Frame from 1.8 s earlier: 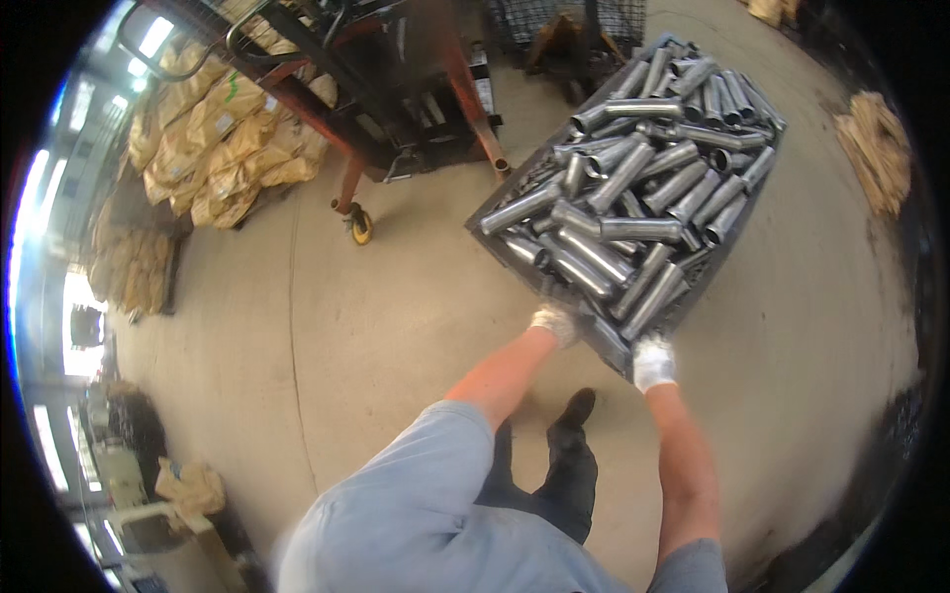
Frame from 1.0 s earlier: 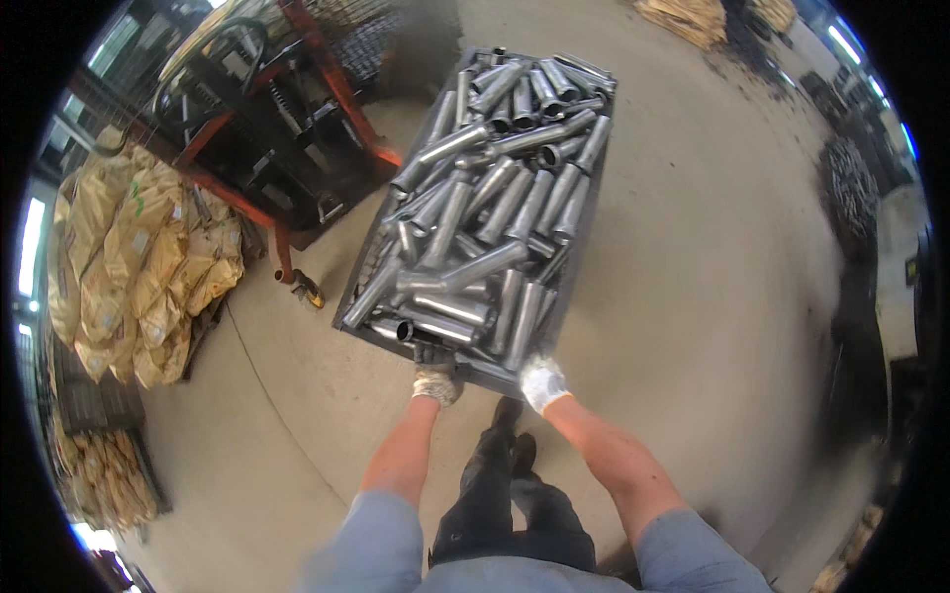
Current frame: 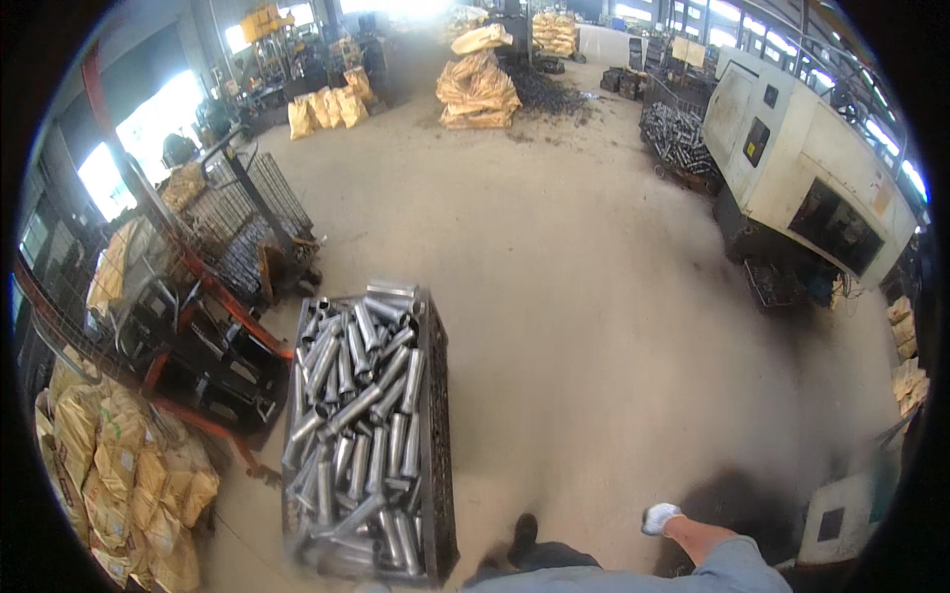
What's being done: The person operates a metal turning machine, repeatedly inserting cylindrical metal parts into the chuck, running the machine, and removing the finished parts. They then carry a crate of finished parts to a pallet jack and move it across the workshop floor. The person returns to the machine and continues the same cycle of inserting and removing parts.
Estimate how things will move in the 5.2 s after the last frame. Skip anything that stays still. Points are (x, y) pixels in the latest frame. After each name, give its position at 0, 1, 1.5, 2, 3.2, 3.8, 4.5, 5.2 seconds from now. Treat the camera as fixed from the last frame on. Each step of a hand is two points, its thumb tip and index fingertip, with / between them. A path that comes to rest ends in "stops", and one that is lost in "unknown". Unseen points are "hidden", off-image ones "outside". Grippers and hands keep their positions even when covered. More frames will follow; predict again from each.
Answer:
wheeled crate of metal tubes: (365, 433) (351, 393) (351, 393) hidden hidden hidden hidden hidden
left hand: (389, 565)/(372, 553) (476, 259)/(471, 265) (444, 252)/(444, 263) (397, 146)/(395, 155) (373, 107)/(371, 112) (380, 83)/(378, 86) (385, 84)/(382, 87) (413, 54)/(415, 56)
right hand: (646, 526)/(649, 524) (643, 348)/(648, 356) (523, 152)/(527, 156) (531, 164)/(536, 164) (444, 94)/(446, 96) (433, 90)/(433, 91) (443, 58)/(444, 60) (435, 68)/(433, 69)

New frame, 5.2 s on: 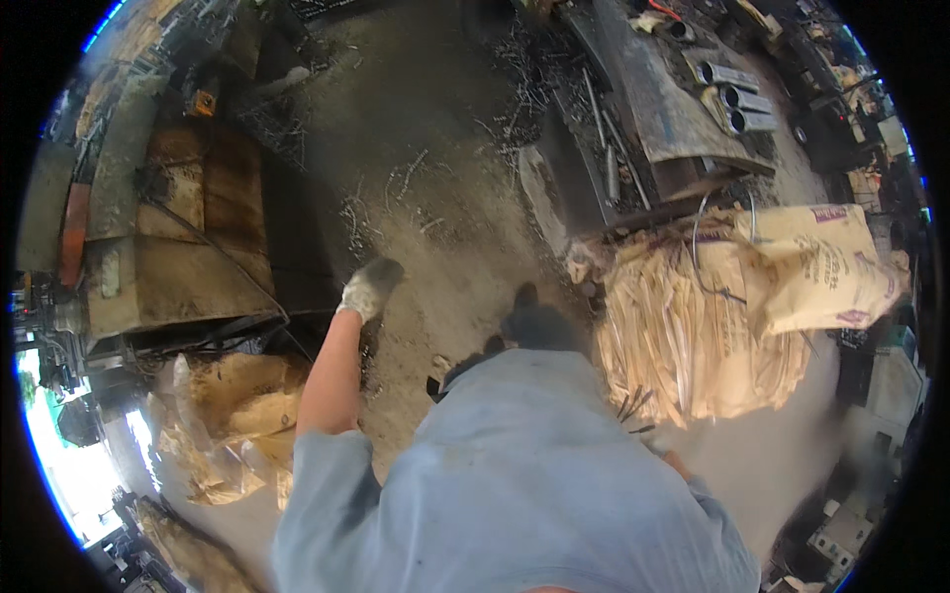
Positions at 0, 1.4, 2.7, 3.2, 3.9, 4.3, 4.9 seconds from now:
left hand: (382, 282)/(386, 273) (328, 155)/(323, 166) (325, 199)/(327, 210) (308, 269)/(309, 272) (341, 260)/(345, 273) (322, 255)/(323, 256) (359, 228)/(373, 233)
right hand: (641, 426)/(636, 430) (577, 188)/(576, 192) (562, 160)/(565, 166) (521, 163)/(524, 167) (443, 47)/(445, 53) (451, 76)/(453, 80) (368, 60)/(373, 64)

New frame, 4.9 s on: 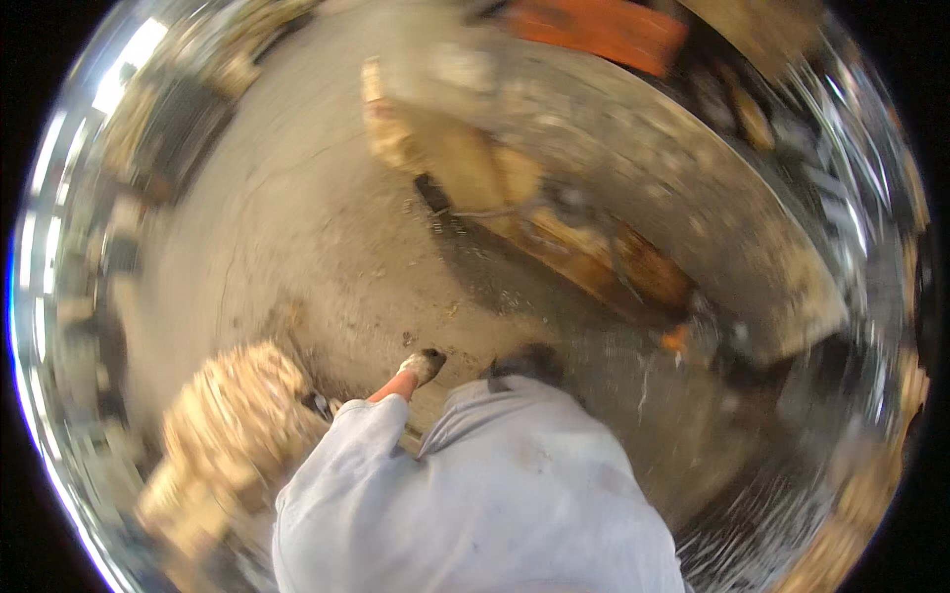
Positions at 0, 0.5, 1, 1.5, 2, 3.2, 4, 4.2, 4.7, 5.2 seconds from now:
left hand: (441, 361)/(437, 363) (409, 464)/(407, 467) (312, 375)/(317, 379) (278, 389)/(284, 393) (211, 284)/(218, 292) (140, 276)/(144, 280) (123, 282)/(126, 286) (113, 257)/(116, 258) (104, 217)/(102, 212) (102, 221)/(101, 220)
right hand: (618, 473)/(615, 470) (601, 386)/(610, 386) (485, 281)/(493, 284) (329, 213)/(343, 209) (291, 167)/(298, 166) (153, 191)/(161, 183) (107, 178)/(109, 163) (109, 167)/(110, 154) (102, 187)/(105, 184) (102, 231)/(103, 227)

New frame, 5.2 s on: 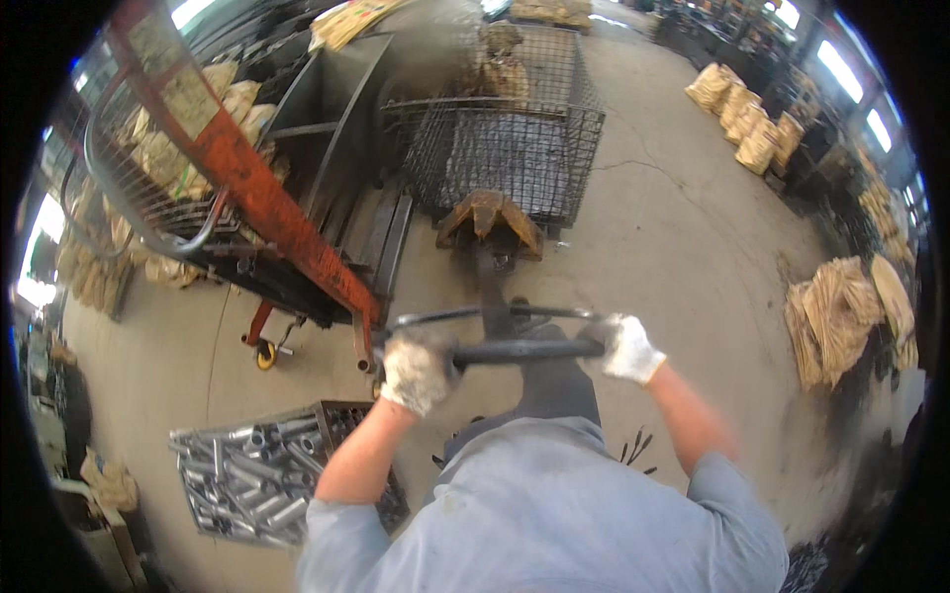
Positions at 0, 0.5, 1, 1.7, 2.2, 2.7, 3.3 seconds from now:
yellow pallet jack with black handle: (488, 230) (490, 236) (491, 260) (491, 287) (500, 324) (512, 463) (507, 491)
left hand: (454, 355)/(446, 352) (430, 390)/(419, 386) (385, 363)/(376, 353) (414, 443)/(407, 433) (435, 532)/(428, 520) outside outside
right hand: (591, 357)/(583, 339) (565, 401)/(562, 383) (540, 398)/(534, 375) (548, 454)/(552, 442) (536, 533)/(538, 525) outside (675, 527)/(673, 516)

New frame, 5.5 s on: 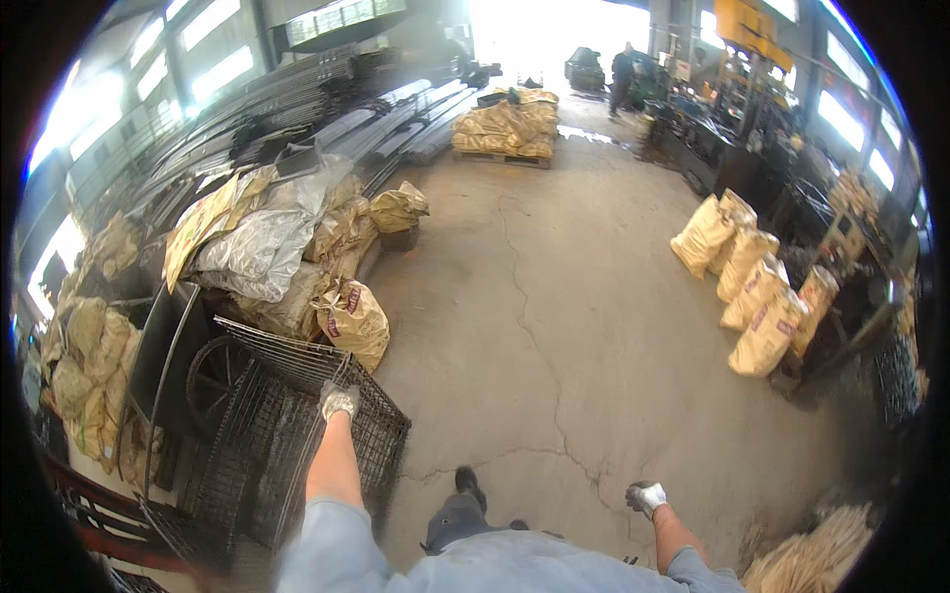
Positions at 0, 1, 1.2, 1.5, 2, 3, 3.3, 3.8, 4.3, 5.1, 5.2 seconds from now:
large wire mesh cage: (282, 460) (308, 484) (341, 499) (376, 528) (358, 470) (394, 493) (351, 481) (334, 490) (319, 497) (247, 497) (248, 499)
left hand: (355, 389)/(331, 385) (403, 423)/(399, 441) (468, 495)/(464, 510) outside (440, 447)/(429, 455) (434, 408)/(427, 409) (427, 408)/(423, 408) (428, 423)/(425, 427) (331, 394)/(334, 430) (201, 434)/(178, 457) (199, 445)/(181, 467)
right hand: (630, 495)/(627, 496) (587, 302)/(587, 306) (633, 330)/(630, 331) (653, 336)/(654, 333) (436, 375)/(436, 373) (410, 380)/(421, 379) (379, 326)/(384, 319) (392, 372)/(396, 369) (399, 351)/(400, 359) (206, 447)/(213, 453) (208, 447)/(216, 452)

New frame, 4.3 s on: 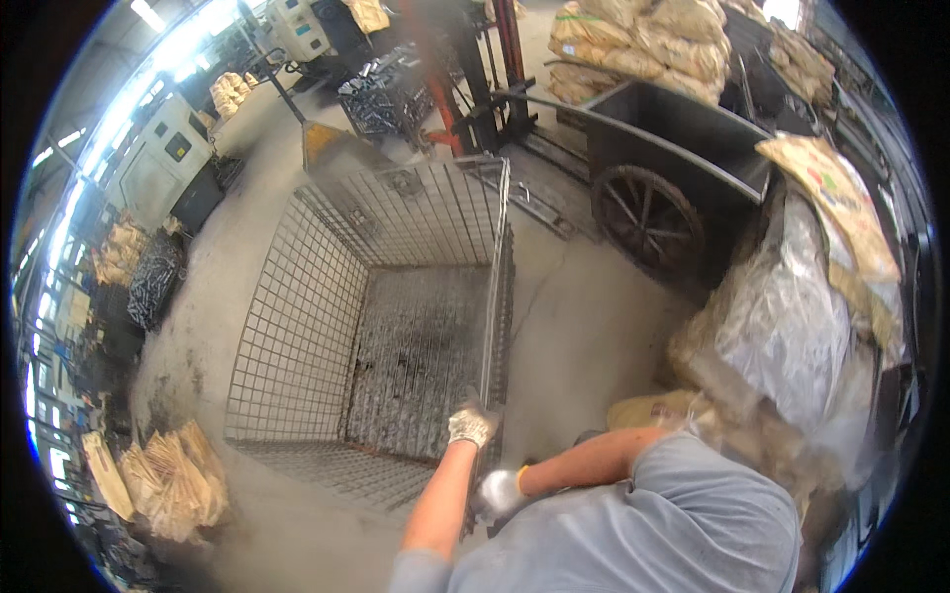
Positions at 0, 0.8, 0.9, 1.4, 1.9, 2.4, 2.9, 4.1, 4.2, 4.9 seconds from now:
large wire mesh cage: (393, 341) (411, 254) (412, 255) (411, 265) (410, 267) (412, 267) (403, 266) (380, 404) stops
left hand: (503, 409)/(466, 390) (517, 197)/(484, 161) (513, 189)/(489, 159) (496, 195)/(486, 172) (489, 185)/(483, 165) (490, 186)/(488, 170) (491, 186)/(483, 169) (487, 524)/(451, 540) (488, 530)/(450, 542) (457, 539)/(445, 523)
right hand: (485, 520)/(488, 511) (510, 200)/(506, 207) (507, 203)/(504, 213) (499, 211)/(496, 216) (494, 202)/(491, 204) (488, 191)/(491, 199) (515, 219)/(515, 226) (484, 477)/(483, 473) (484, 478)/(484, 479) (506, 489)/(501, 493)

